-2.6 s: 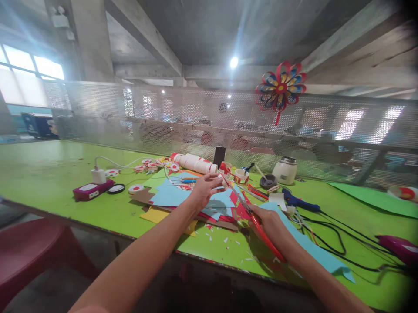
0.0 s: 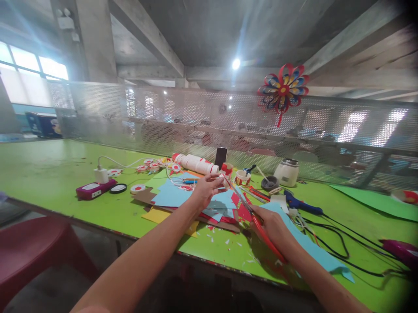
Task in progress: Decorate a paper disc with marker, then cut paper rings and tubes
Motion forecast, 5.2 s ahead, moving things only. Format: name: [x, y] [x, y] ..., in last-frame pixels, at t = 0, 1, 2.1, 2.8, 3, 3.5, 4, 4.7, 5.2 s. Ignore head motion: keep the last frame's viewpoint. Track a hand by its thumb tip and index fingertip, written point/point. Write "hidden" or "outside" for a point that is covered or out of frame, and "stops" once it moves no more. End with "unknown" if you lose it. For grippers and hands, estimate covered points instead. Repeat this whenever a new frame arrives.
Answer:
small white and red paper ring with disc: [225, 182] [224, 181] [223, 180] [224, 181] [224, 180] [225, 180] [224, 178] [226, 173] [227, 175]
left hand: [225, 178]/[222, 176] [228, 180]/[224, 179] [227, 180]/[225, 179] [228, 181]/[224, 179] [226, 179]/[223, 177] [226, 179]/[224, 177] [226, 180]/[222, 171] [229, 179]/[221, 165] [232, 184]/[225, 168]
right hand: [251, 219]/[243, 212] [252, 218]/[244, 211] [251, 218]/[246, 208] [254, 217]/[246, 215] [258, 213]/[250, 207] [259, 212]/[251, 203] [257, 213]/[250, 205] [251, 216]/[247, 212] [246, 217]/[244, 216]

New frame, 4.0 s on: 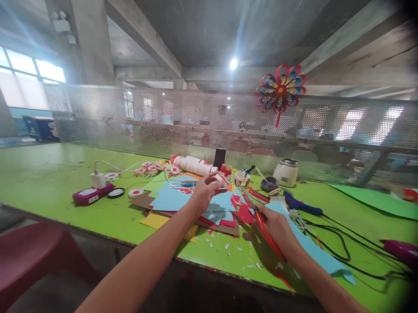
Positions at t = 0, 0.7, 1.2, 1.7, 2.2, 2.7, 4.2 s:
red-handled scissors: [258, 217] [252, 217] [248, 221] [246, 226] [244, 227] [242, 226] [243, 215]
small white and red paper ring with disc: [223, 181] [224, 176] [225, 178] [222, 175] [222, 176] [216, 177] [232, 194]
left hand: [225, 183]/[221, 174] [227, 182]/[219, 168] [231, 186]/[224, 170] [218, 171]/[220, 173] [217, 171]/[219, 173] [212, 172]/[216, 174] [237, 202]/[235, 183]
right hand: [257, 216]/[249, 207] [250, 219]/[247, 214] [246, 220]/[244, 219] [248, 226]/[242, 220] [245, 227]/[241, 224] [239, 228]/[241, 223] [239, 210]/[239, 205]

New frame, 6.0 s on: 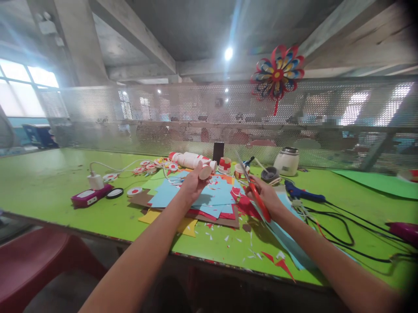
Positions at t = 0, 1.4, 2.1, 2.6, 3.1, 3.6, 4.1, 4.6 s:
red-handled scissors: [253, 188] [241, 204] [237, 208] [238, 210] [242, 207] [242, 207] [243, 205] [245, 202]
left hand: [203, 162]/[209, 166] [194, 160]/[206, 169] [197, 158]/[208, 166] [198, 159]/[208, 165] [198, 166]/[209, 163] [199, 166]/[210, 164] [201, 168]/[209, 165] [205, 168]/[211, 170]
right hand: [245, 191]/[242, 178] [236, 206]/[231, 199] [226, 210]/[232, 208] [226, 211]/[229, 207] [229, 206]/[229, 202] [229, 205]/[231, 203] [231, 204]/[232, 202] [232, 200]/[234, 207]

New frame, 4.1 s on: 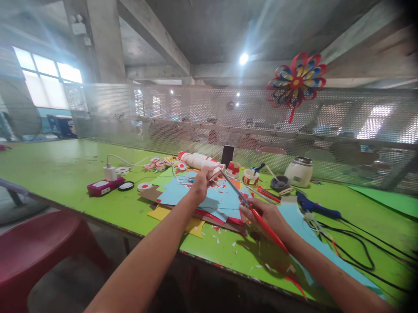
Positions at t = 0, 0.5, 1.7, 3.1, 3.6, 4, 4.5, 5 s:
left hand: [212, 169]/[221, 168] [217, 170]/[222, 172] [215, 180]/[225, 169] [220, 175]/[221, 166] [221, 174]/[221, 163] [222, 175]/[221, 162] [227, 179]/[226, 167] [227, 179]/[225, 167]
right hand: [241, 209]/[241, 207] [243, 205]/[244, 212] [244, 204]/[245, 216] [241, 210]/[244, 205] stops

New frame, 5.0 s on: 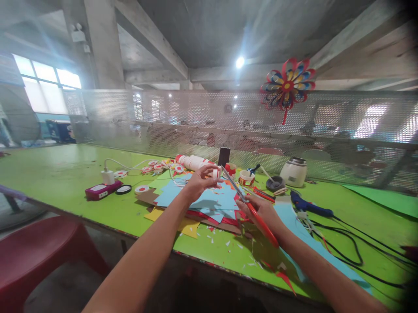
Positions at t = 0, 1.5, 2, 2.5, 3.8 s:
red-handled scissors: [250, 206] [245, 213] stops
left hand: [220, 180]/[219, 169] [207, 180]/[213, 168] [205, 179]/[215, 170] stops
right hand: [237, 203]/[238, 204] [234, 212]/[234, 209] stops

